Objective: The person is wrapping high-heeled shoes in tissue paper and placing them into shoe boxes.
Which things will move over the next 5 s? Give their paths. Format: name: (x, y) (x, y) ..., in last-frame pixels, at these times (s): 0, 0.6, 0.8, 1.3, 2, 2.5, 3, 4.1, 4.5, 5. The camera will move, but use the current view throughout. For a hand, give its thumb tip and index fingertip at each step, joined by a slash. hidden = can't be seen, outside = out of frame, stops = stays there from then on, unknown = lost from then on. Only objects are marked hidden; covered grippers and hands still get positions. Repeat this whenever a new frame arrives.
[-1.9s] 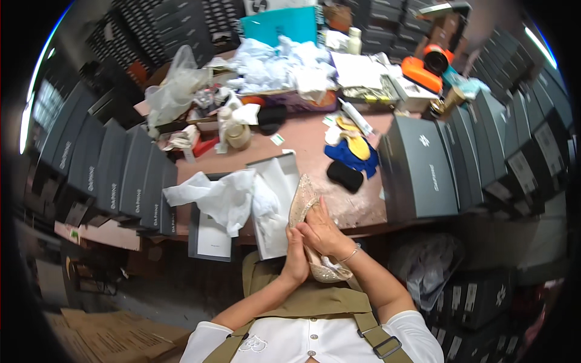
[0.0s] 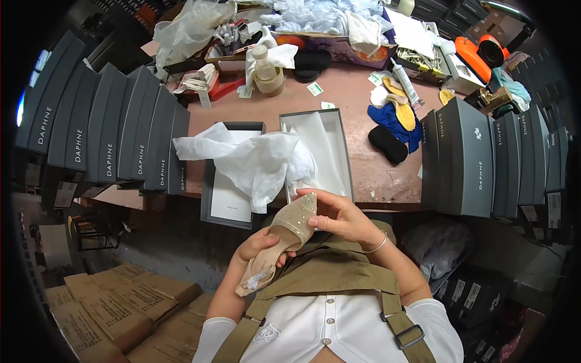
gold glitter high-heeled shoe: (280, 241) (274, 238) (276, 236) (279, 212) (273, 204) (240, 145) (240, 167) stops
gold glitter high-heeled shoe: hidden hidden hidden hidden hidden hidden (306, 171) (268, 159) (315, 186) (397, 153)
white tissue paper sheet: (309, 163) (309, 163) (309, 163) (309, 163) (309, 163) (309, 163) (305, 176) (285, 187) (332, 227) (335, 177)
translucent white wrapping sheet: hidden hidden hidden hidden hidden hidden hidden (228, 185) (262, 172) (386, 123)
left hand: (275, 235)/(293, 234) (275, 228)/(293, 229) (276, 222)/(295, 225) (281, 203)/(302, 200) (274, 191)/(290, 178) (245, 175)/(239, 170) (269, 175)/(249, 147) (209, 181)/(226, 165) (259, 192)/(260, 176) (327, 204)/(333, 185)
right hand: (311, 222)/(298, 192) (302, 229)/(295, 185) (301, 218)/(297, 180) (300, 201)/(294, 170) (307, 233)/(301, 218) (300, 201)/(294, 186) (317, 197)/(317, 189) (349, 199)/(343, 178) (396, 201)/(345, 184) (404, 201)/(404, 177)

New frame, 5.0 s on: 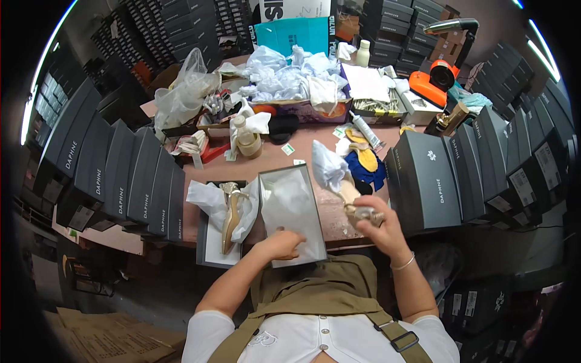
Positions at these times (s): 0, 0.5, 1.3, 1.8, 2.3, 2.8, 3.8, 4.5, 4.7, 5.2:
gold glitter high-heeled shoe: (231, 215) (231, 215) (231, 215) (231, 215) (231, 215) (231, 215) (228, 215) (233, 228) (235, 226) (245, 246)
gold glitter high-heeled shoe: (348, 188) (299, 249) (286, 256) (267, 240) (275, 246) (277, 262) (269, 235) (283, 217) (286, 219) (310, 225)
white tissue paper sheet: (289, 207) (289, 221) stops
translucent white wrapping sheet: (329, 165) (287, 213) (273, 199) (279, 206) stops
left hand: (302, 242)/(306, 226) (271, 227)/(299, 223) (273, 233)/(306, 237) (239, 229)/(270, 220) (243, 236)/(268, 224) (238, 225)/(256, 222) (230, 202)/(236, 193) (225, 241)/(229, 233) (232, 236)/(230, 233) (239, 257)/(245, 252)
right hand: (358, 224)/(358, 206) (301, 237)/(295, 231) (304, 184)/(300, 180) (280, 239)/(270, 228) (254, 241)/(247, 235) (263, 259)/(254, 250) (292, 255)/(286, 225) (295, 240)/(305, 209) (296, 238)/(306, 212) (323, 240)/(320, 221)

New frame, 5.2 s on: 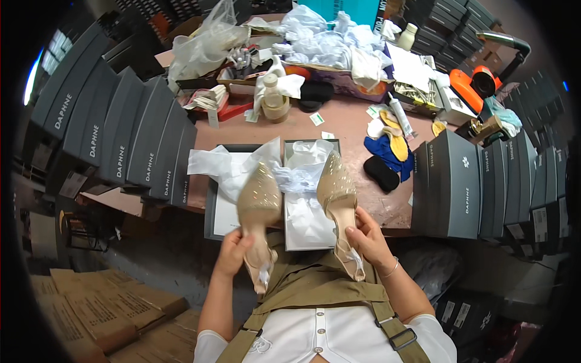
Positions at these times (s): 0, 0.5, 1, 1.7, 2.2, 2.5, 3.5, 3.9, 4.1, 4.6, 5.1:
gold glitter high-heeled shoe: (259, 222) (300, 242) (290, 227) (227, 195) (260, 210) (265, 213) (236, 179) stops
gold glitter high-heeled shoe: (341, 213) (362, 241) (354, 228) (380, 191) (390, 193) (386, 194) (368, 177) stops
translucent white wrapping sheet: (300, 178) (300, 178) (300, 178) (300, 178) (300, 178) (300, 178) (301, 168) (316, 191) (308, 202) (318, 199) (320, 199)
left hand: (252, 234)/(258, 229) (293, 249)/(295, 245) (285, 240)/(287, 236) (224, 198)/(243, 190) (237, 208)/(285, 199) (245, 215)/(291, 204) (291, 184)/(260, 153) (273, 157)/(264, 149) (280, 159)/(268, 147) (296, 195)/(301, 198) (302, 198)/(303, 200)
right hand: (348, 229)/(347, 207) (363, 255)/(368, 228) (356, 244)/(365, 218) (383, 196)/(370, 186) (398, 207)/(365, 179) (389, 207)/(363, 189) (329, 192)/(322, 180) (369, 230)/(366, 218) (375, 230)/(377, 206) (348, 191)/(342, 200) (353, 197)/(348, 205)

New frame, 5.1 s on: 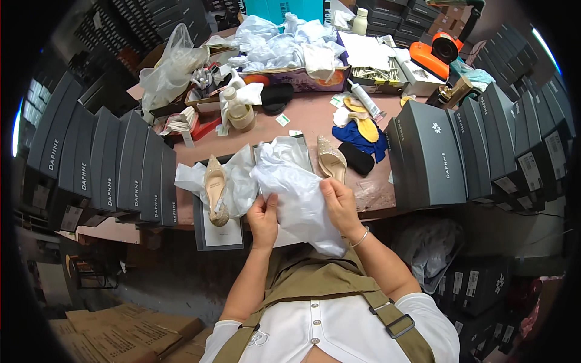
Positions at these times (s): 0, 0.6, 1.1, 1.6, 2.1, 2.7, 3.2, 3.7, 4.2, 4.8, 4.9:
translucent white wrapping sheet: (298, 195) (326, 185) (315, 214) (309, 179) (272, 173) (337, 117) (295, 172) (277, 176) (310, 193) (312, 186) (312, 185)
translucent white wrapping sheet: hidden hidden hidden hidden (400, 76) (320, 180) (334, 183) (347, 185) (318, 136) (377, 138) (377, 138)
left hand: (275, 197)/(278, 198) (277, 195)/(282, 190) (302, 200)/(294, 173) (252, 193)/(250, 181) (151, 220)/(145, 215) (304, 163)/(285, 130) (241, 184)/(236, 176) (279, 216)/(274, 185) (255, 161)/(241, 149) (251, 181)/(247, 175) (248, 180)/(247, 172)
right hand: (320, 185)/(319, 194) (359, 148)/(356, 159) (315, 192)/(317, 186) (377, 141)/(372, 144) (425, 96)/(421, 97) (363, 88)/(361, 93) (345, 180)/(346, 173) (320, 225)/(318, 215) (361, 207)/(358, 211) (382, 184)/(380, 187) (383, 183)/(380, 183)

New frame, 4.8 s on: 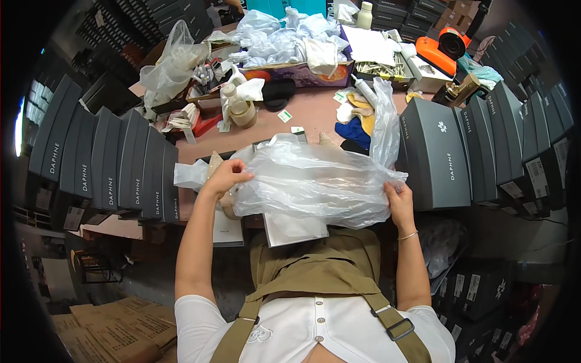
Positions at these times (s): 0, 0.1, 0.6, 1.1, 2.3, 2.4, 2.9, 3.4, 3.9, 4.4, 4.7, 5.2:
gold glitter high-heeled shoe: (219, 177) (219, 177) (219, 177) (219, 177) (219, 177) (219, 177) (218, 193) (314, 280) stops
translucent white wrapping sheet: (313, 184) (313, 183) (311, 208) (300, 208) (265, 209) (273, 202) (314, 147) (261, 216) (279, 214) (277, 229) (290, 221) (299, 207)
left hand: (252, 178)/(248, 171) (249, 177)/(247, 169) (229, 214)/(227, 207) (194, 203)/(210, 209) (197, 201)/(199, 183) (185, 198)/(182, 182) (214, 203)/(217, 190) (277, 239)/(312, 254) (297, 243)/(306, 227) (288, 247)/(284, 226) (309, 252)/(315, 239) (313, 235)/(316, 228)
right hand: (385, 184)/(383, 186) (386, 182)/(383, 182) (388, 189)/(392, 190) (388, 195)/(392, 193) (292, 203)/(292, 190) (304, 202)/(307, 195) (327, 170)/(314, 152) (301, 231)/(279, 215) (325, 246)/(305, 231) (340, 246)/(331, 232) (341, 248)/(339, 239) (334, 240)/(335, 229)

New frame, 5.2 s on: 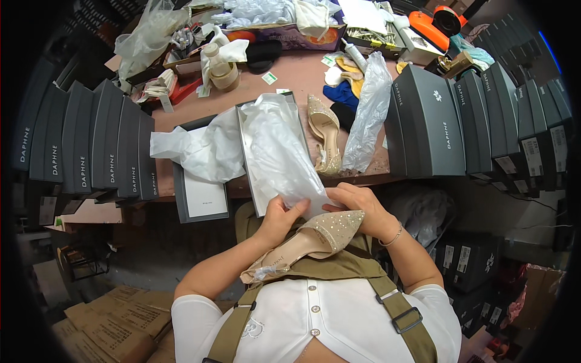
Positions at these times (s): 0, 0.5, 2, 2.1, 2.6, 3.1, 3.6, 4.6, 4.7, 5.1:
gold glitter high-heeled shoe: (304, 245) (303, 243) (274, 220) (274, 220) (272, 234) (277, 234) (261, 219) (289, 215) stops
translucent white wrapping sheet: (289, 172) (299, 183) (277, 190) (283, 191) (293, 189) (309, 183) (286, 182) (280, 196) (276, 195) (277, 189)
left hand: (305, 202)/(306, 196) (306, 226)/(314, 205) (269, 198)/(274, 182) (271, 199)/(272, 185) (274, 192)/(267, 164) (280, 198)/(276, 173) (254, 198)/(251, 166) (281, 193)/(268, 169) (277, 194)/(266, 170) (274, 192)/(262, 169)
right hand: (329, 207)/(329, 195) (348, 216)/(338, 202) (312, 172)/(298, 125) (316, 178)/(309, 155) (301, 206)/(285, 201) (295, 220)/(294, 215) (311, 162)/(310, 150) (294, 212)/(285, 195) (289, 216)/(280, 201) (294, 193)/(282, 166)

